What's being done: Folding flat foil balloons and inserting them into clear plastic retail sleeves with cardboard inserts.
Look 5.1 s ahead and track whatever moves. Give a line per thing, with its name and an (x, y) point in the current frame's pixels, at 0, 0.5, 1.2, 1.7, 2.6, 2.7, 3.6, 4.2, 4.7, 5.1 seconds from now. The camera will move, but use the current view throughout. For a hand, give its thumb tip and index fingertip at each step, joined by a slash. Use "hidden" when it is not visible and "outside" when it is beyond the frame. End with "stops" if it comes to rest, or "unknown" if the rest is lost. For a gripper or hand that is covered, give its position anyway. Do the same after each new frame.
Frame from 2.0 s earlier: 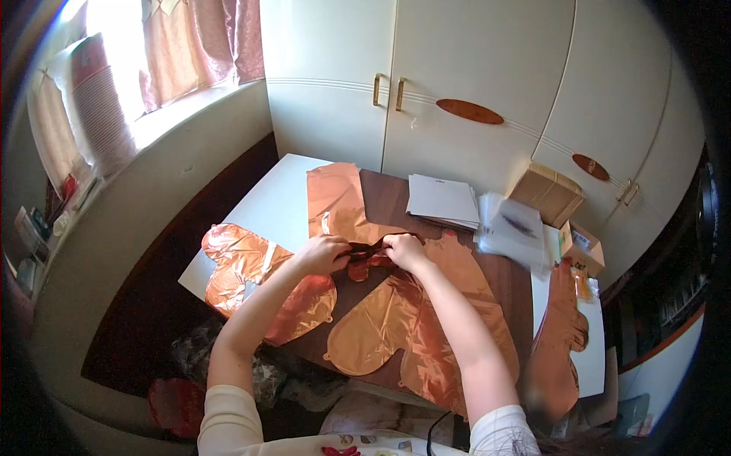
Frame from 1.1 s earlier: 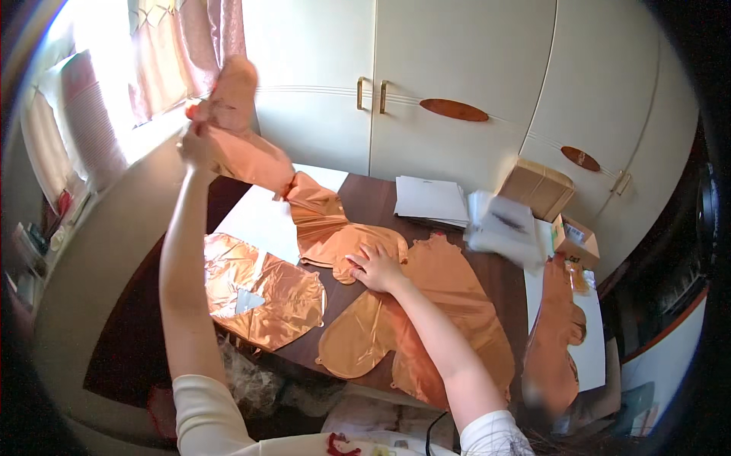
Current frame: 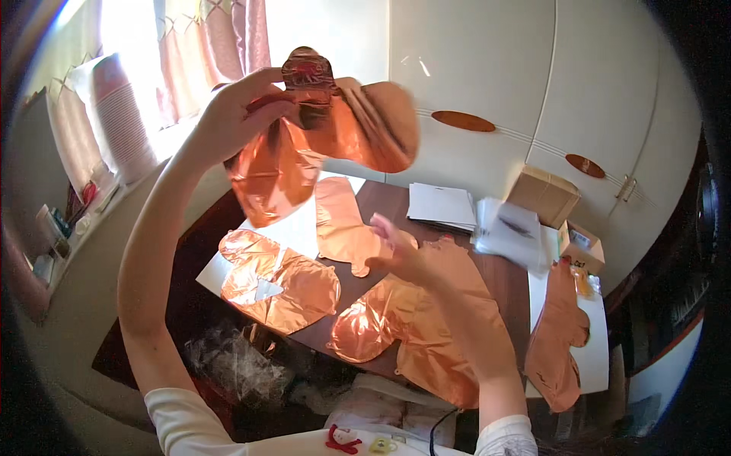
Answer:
rose-gold L-shaped foil balloon: (308, 139) (459, 216) (466, 340) (450, 357) (443, 340) (444, 341) (438, 341) (436, 340) (438, 351) (436, 352)
left hand: (288, 103)/(290, 90) (440, 162)/(444, 143) (425, 352)/(435, 346) (417, 391)/(427, 386) (421, 396)/(427, 390) (421, 396)/(428, 391) (415, 360)/(414, 341) (412, 316)/(413, 283) (403, 319)/(407, 283) (392, 353)/(409, 311)
right hand: (363, 265)/(373, 216) (533, 211)/(514, 184) (509, 330)/(497, 326) (482, 314)/(482, 305) (450, 279)/(459, 266) (457, 277)/(466, 264) (470, 270)/(472, 263) (463, 268)/(463, 261) (470, 319)/(473, 307) (469, 324)/(469, 313)

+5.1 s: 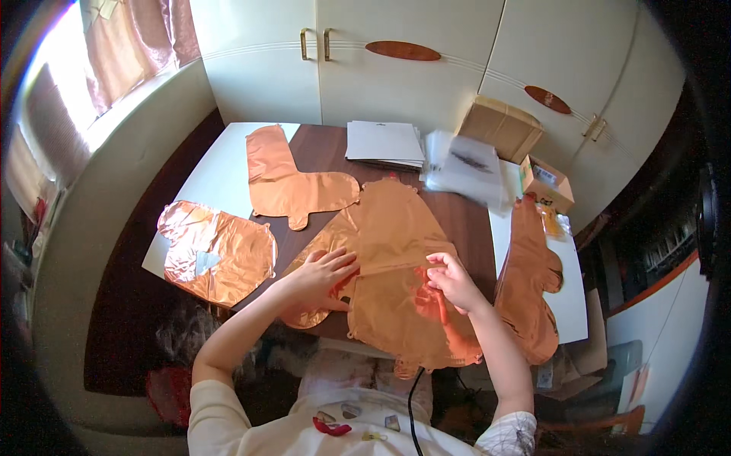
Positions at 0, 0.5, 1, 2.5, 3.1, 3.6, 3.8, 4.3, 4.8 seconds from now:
left hand: (346, 311)/(358, 262) (352, 298)/(359, 260) (376, 303)/(380, 262) (390, 288)/(395, 243) (391, 288)/(393, 234) (391, 289)/(399, 247) (389, 290)/(399, 247) (418, 283)/(423, 258) (385, 302)/(403, 267)
right hand: (428, 272)/(427, 259) (421, 272)/(420, 260) (394, 277)/(398, 247) (430, 251)/(438, 251) (407, 293)/(416, 253) (417, 270)/(419, 238) (414, 279)/(420, 229) (418, 279)/(419, 225) unknown

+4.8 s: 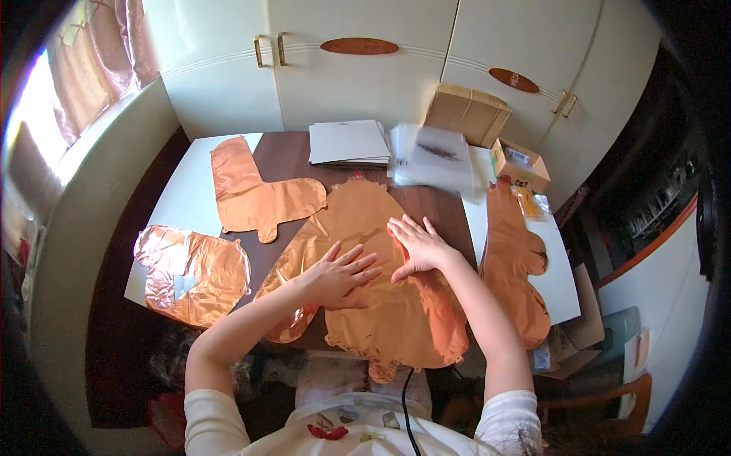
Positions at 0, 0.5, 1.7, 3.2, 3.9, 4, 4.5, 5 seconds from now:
rose-gold L-shaped foil balloon: (382, 312) (379, 314) (373, 316) (364, 321) stops

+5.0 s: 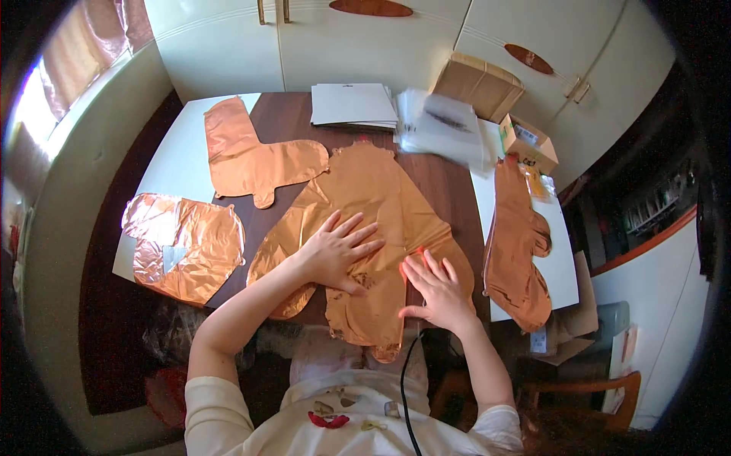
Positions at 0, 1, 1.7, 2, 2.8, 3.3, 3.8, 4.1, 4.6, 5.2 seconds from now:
right hand: (399, 309)/(409, 264) (428, 348)/(426, 317) (462, 280)/(478, 274) (461, 273)/(472, 272) (399, 267)/(411, 250) (427, 270)/(411, 256) (425, 278)/(409, 266) (423, 286)/(409, 272) (418, 293)/(411, 269) (420, 293)/(409, 276)

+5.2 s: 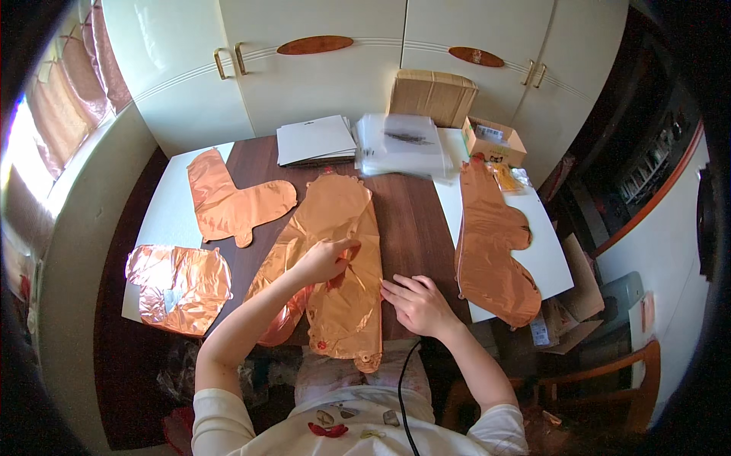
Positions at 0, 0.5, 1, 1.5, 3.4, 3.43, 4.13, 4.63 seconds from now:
left hand: (344, 261)/(356, 244) (383, 276)/(387, 249) (382, 278)/(373, 238) (385, 255)/(368, 230) (357, 209)/(351, 189) (347, 215)/(343, 195) (317, 292)/(309, 256) (324, 284)/(313, 253)
right hand: (398, 306)/(384, 291) (398, 307)/(385, 293) (397, 306)/(386, 293) (396, 306)/(386, 293) (402, 298)/(385, 289) (404, 293)/(387, 283) (369, 245)/(377, 217) (367, 245)/(378, 216)

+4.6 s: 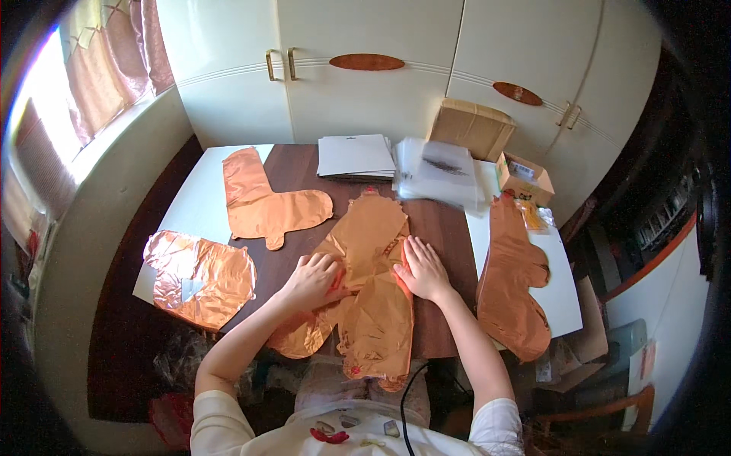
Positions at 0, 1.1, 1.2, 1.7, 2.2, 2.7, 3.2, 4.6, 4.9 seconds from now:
left hand: (348, 297)/(340, 266) (353, 302)/(347, 264) (349, 304)/(342, 265) (309, 369)/(309, 352) (293, 394)/(294, 383) (316, 357)/(312, 356) (378, 364)/(377, 355) (350, 297)/(350, 251) (348, 317)/(351, 261)
right hand: (394, 266)/(408, 239) (378, 277)/(396, 241) (376, 278)/(393, 242) (373, 282)/(390, 245) unknown

